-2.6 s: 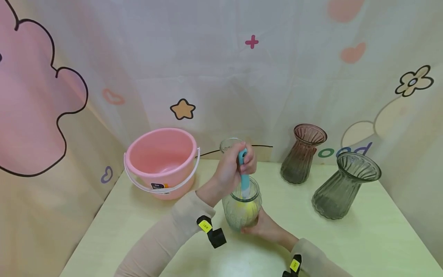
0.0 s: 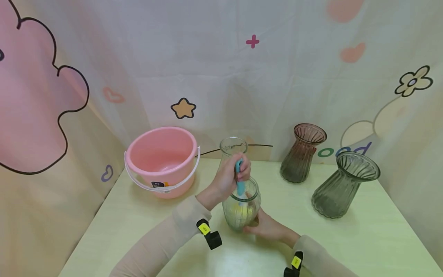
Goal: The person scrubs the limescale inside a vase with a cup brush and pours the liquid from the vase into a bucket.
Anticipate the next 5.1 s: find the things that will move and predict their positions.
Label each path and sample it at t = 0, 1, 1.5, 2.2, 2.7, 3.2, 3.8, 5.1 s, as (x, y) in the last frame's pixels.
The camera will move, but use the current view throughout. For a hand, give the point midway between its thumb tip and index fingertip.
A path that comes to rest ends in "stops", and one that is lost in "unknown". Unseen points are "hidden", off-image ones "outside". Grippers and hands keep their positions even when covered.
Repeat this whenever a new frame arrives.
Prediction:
cup brush with blue handle and yellow sponge: (241, 195) (244, 182) (244, 197) (243, 199) (246, 182) (244, 191) (241, 195) (242, 165)
left hand: (242, 161) (243, 141) (248, 163) (247, 165) (244, 142) (245, 156) (244, 162) (239, 120)

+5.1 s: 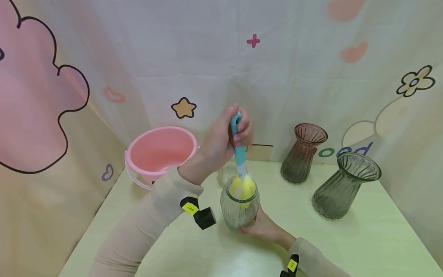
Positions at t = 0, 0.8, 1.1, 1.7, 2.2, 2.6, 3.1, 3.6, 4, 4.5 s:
cup brush with blue handle and yellow sponge: (242, 165) (202, 136) (199, 172) (198, 202) (202, 205) (202, 212) (203, 214) (202, 211) stops
left hand: (239, 120) (196, 71) (215, 112) (218, 150) (211, 159) (213, 170) (213, 173) (219, 173) (217, 184) (179, 174)
right hand: (242, 207) (242, 205) (243, 205) (244, 203) (242, 204) (242, 205) (242, 204) (242, 203) (242, 203) (243, 197)

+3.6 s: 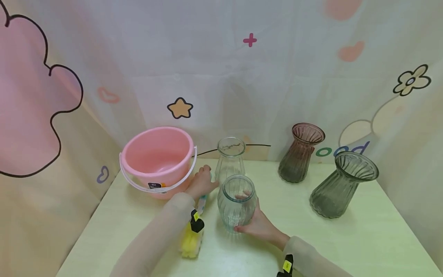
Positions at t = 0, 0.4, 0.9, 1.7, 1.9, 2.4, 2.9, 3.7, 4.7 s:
clear ribbed barrel-shaped glass vase: (237, 204) (237, 203) (236, 197) (234, 152) (224, 140) (202, 125) (203, 123) (201, 122) (219, 150)
left hand: (216, 174) (215, 184) (176, 176) (131, 156) (132, 156) (131, 156) (132, 157) (131, 152) (217, 156)
right hand: (240, 203) (239, 204) (241, 198) (242, 156) (235, 145) (212, 128) (209, 123) (209, 125) (229, 157)

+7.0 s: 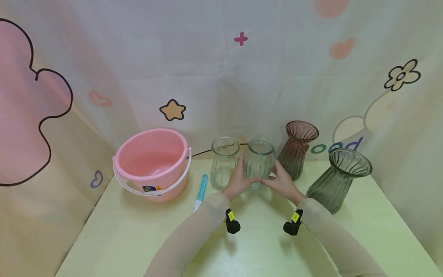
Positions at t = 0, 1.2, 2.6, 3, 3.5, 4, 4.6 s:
reddish-brown flared glass vase: (295, 151) (295, 151) (291, 167) (290, 183) (270, 199) (249, 200) (234, 202)
left hand: (252, 162) (246, 190) (249, 197) (258, 194) (266, 197) (249, 198) (235, 199)
right hand: (262, 164) (295, 154) (288, 160) (287, 177) (269, 194) (248, 196) (234, 196)

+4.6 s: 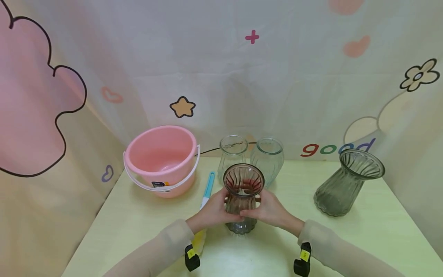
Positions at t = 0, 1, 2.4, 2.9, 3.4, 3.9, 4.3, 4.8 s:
cup brush with blue handle and yellow sponge: (204, 206) (204, 206) (199, 210) (193, 206) (190, 201) (197, 173) (202, 136) (230, 142)
left hand: (242, 197) (224, 178) (213, 170) (217, 163) (219, 156) (210, 125) (201, 77) (230, 80)

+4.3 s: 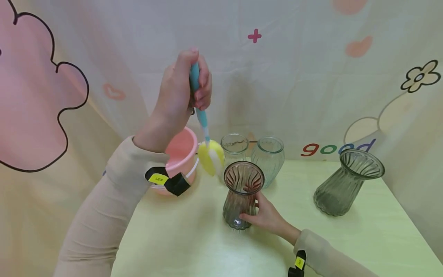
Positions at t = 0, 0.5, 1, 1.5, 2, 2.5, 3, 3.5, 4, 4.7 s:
cup brush with blue handle and yellow sponge: (206, 132) (234, 138) (241, 159) (242, 172) (242, 191) (243, 193) (242, 175) (240, 165) (243, 188) (243, 192)
left hand: (204, 75) (233, 78) (245, 115) (246, 132) (250, 157) (249, 158) (246, 136) (242, 120) (248, 151) (249, 157)

